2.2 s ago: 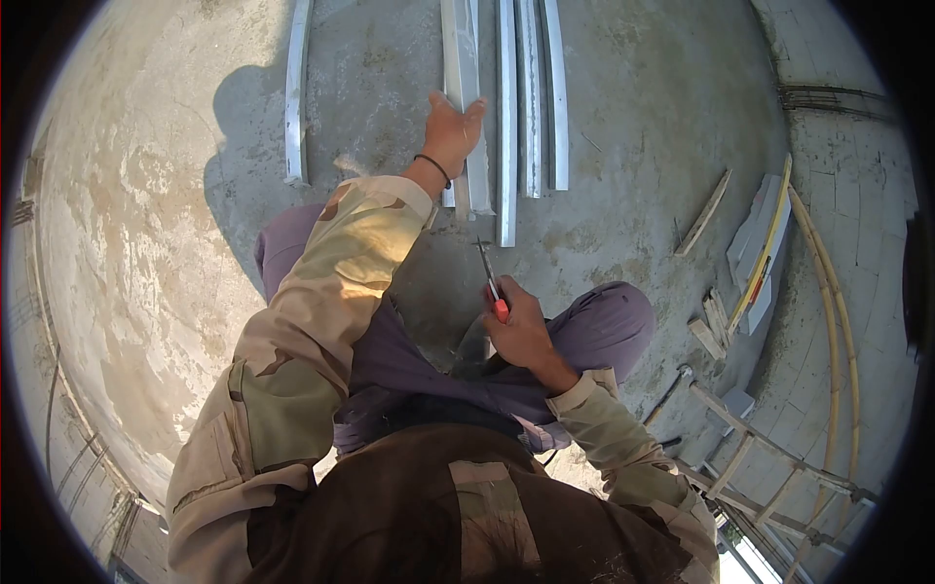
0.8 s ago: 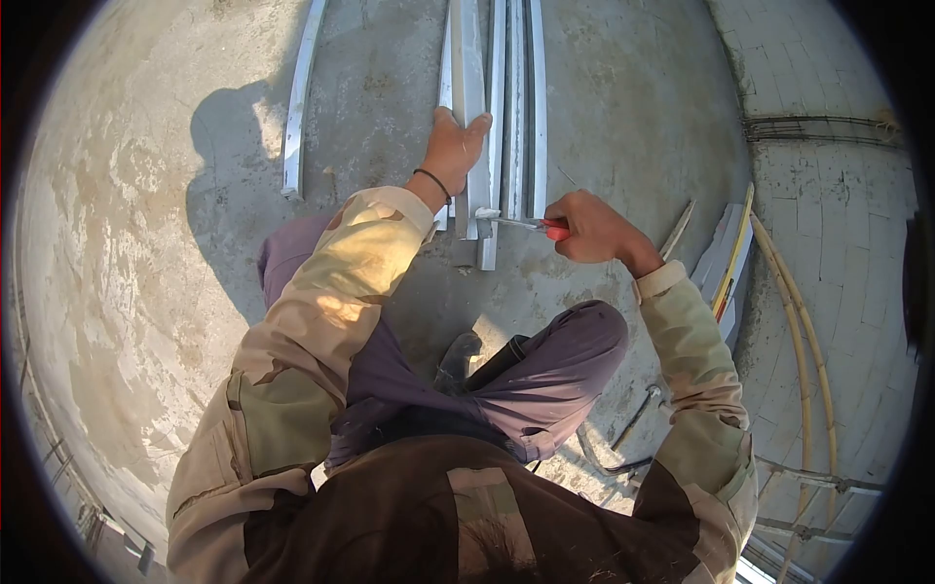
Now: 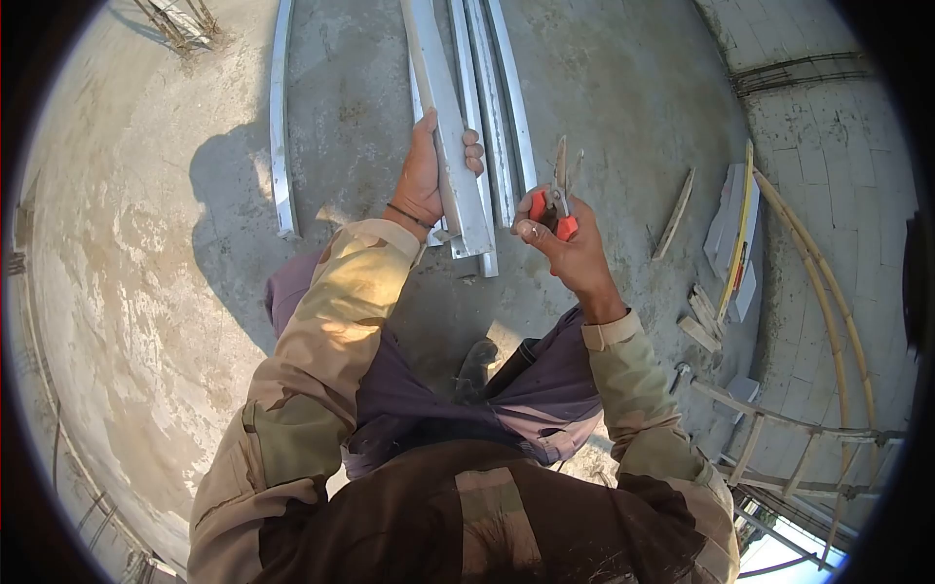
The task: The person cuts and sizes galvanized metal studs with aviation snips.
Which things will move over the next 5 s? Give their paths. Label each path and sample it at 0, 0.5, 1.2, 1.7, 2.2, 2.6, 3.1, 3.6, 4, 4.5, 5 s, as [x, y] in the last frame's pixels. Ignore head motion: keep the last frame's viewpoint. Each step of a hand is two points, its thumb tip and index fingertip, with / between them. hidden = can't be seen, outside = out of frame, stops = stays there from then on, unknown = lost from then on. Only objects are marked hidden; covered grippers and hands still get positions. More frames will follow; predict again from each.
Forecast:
galvanized metal stud: [438, 95] [421, 88] [404, 94] [447, 102] [439, 80] [441, 80] [443, 77] [442, 74] [427, 74] [431, 79] [437, 79]
red-handled aviation snips: [558, 199] [496, 244] [475, 262] [542, 318] [495, 308] [498, 274] [477, 270] [540, 212] [499, 216] [489, 224] [488, 217]
left hand: [433, 109]/[464, 125] [408, 105]/[448, 107] [386, 104]/[428, 100] [438, 112]/[471, 125] [426, 90]/[464, 104] [432, 97]/[465, 107] [437, 95]/[466, 106] [451, 99]/[465, 114] [440, 102]/[450, 116] [442, 103]/[455, 118] [447, 104]/[462, 119]
right hand: [516, 225]/[524, 208] [463, 266]/[479, 223] [452, 269]/[463, 226] [485, 312]/[493, 316] [474, 291]/[481, 295] [490, 286]/[497, 287] [455, 269]/[457, 282] [521, 219]/[528, 195] [498, 227]/[478, 197] [497, 230]/[481, 205] [492, 218]/[487, 196]

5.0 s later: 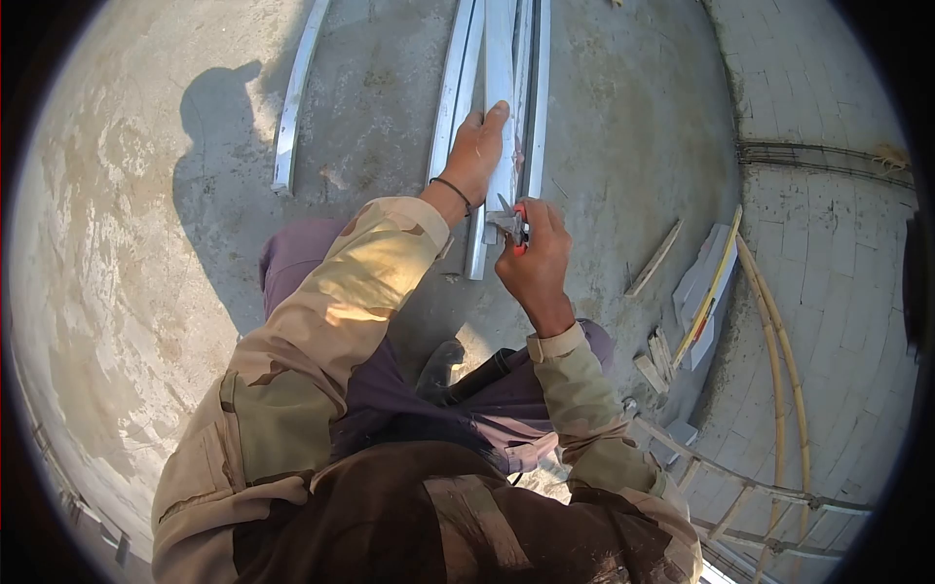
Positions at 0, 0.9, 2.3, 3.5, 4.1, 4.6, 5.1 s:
galvanized metal stud: [500, 76] [483, 86] [456, 120] [454, 131] [450, 132] stops
red-handled aviation snips: [514, 226] [497, 305] [453, 287] stops
left hand: [504, 103]/[509, 123] [470, 95]/[489, 111] [475, 135]/[475, 142] [472, 146]/[471, 151] stops
right hand: [517, 229]/[520, 206] [506, 303]/[470, 303] [434, 308]/[429, 295] [435, 302]/[439, 306] stops

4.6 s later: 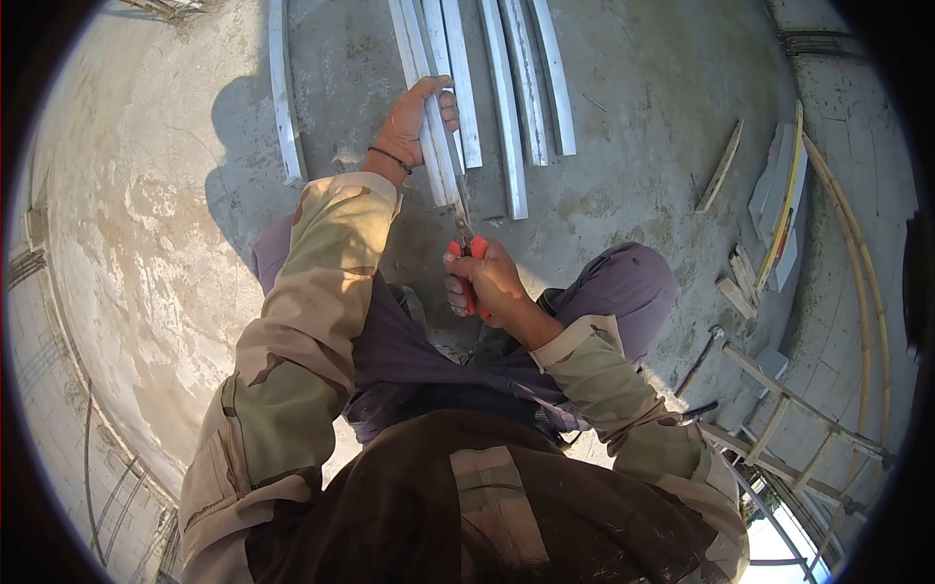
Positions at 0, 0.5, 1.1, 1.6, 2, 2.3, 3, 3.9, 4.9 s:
galvanized metal stud: [419, 70] [417, 68] [424, 56] [421, 29] [417, 19] [411, 28] [423, 36] outside outside
red-handled aviation snips: [466, 239] [465, 240] [467, 270] [543, 196] [538, 189] [537, 180] [539, 166] [539, 190] [532, 226]
left hand: [444, 80]/[448, 84] [443, 80]/[446, 83] [455, 76]/[455, 86] [445, 29]/[453, 49] [447, 40]/[456, 59] [446, 41]/[453, 62] [461, 70]/[456, 80] [421, 5]/[428, 27] [380, 4]/[450, 8]
right hand: [445, 255]/[453, 264] [442, 255]/[452, 265] [456, 277]/[454, 284] [571, 206]/[570, 177] [567, 206]/[562, 178] [561, 182]/[555, 163] [572, 178]/[571, 172] [561, 185]/[548, 156] [529, 239]/[539, 211]

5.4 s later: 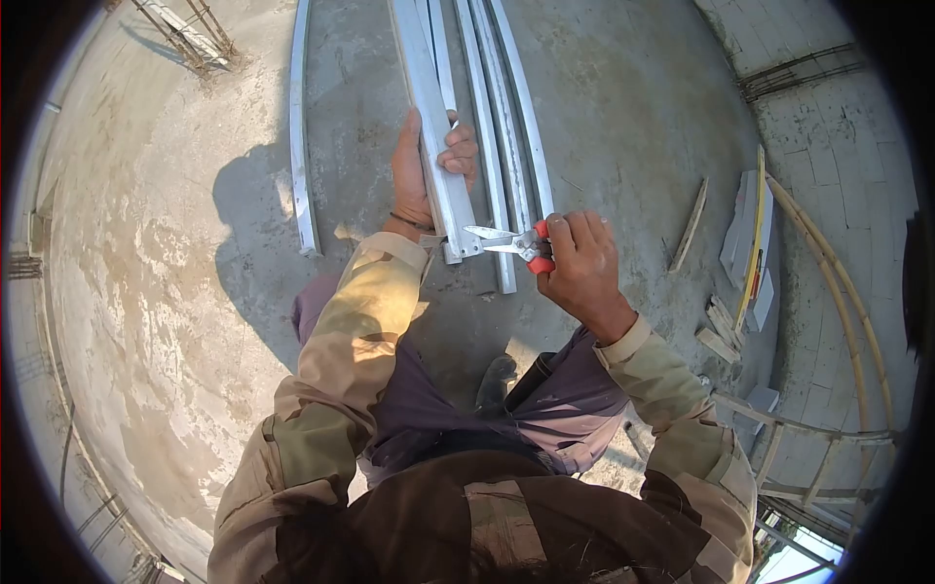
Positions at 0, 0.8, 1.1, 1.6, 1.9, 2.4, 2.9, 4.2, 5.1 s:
galvanized metal stud: [430, 102] [428, 106] [424, 104] [421, 54] hidden hidden hidden [641, 14] hidden
red-handled aviation snips: [526, 244] [527, 242] [531, 233] [583, 257] [789, 344] hidden [688, 208] [652, 242] [766, 207]
left hand: [412, 111]/[455, 118] [415, 112]/[455, 120] [417, 115]/[452, 126] [417, 48]/[458, 65] unknown
right hand: [552, 252]/[552, 226] [556, 247]/[550, 223] [560, 239]/[557, 235] [556, 276]/[570, 258] [743, 387]/[774, 287] [896, 268]/[899, 249] [668, 206]/[685, 190] [652, 262]/[660, 252] [748, 219]/[723, 224]

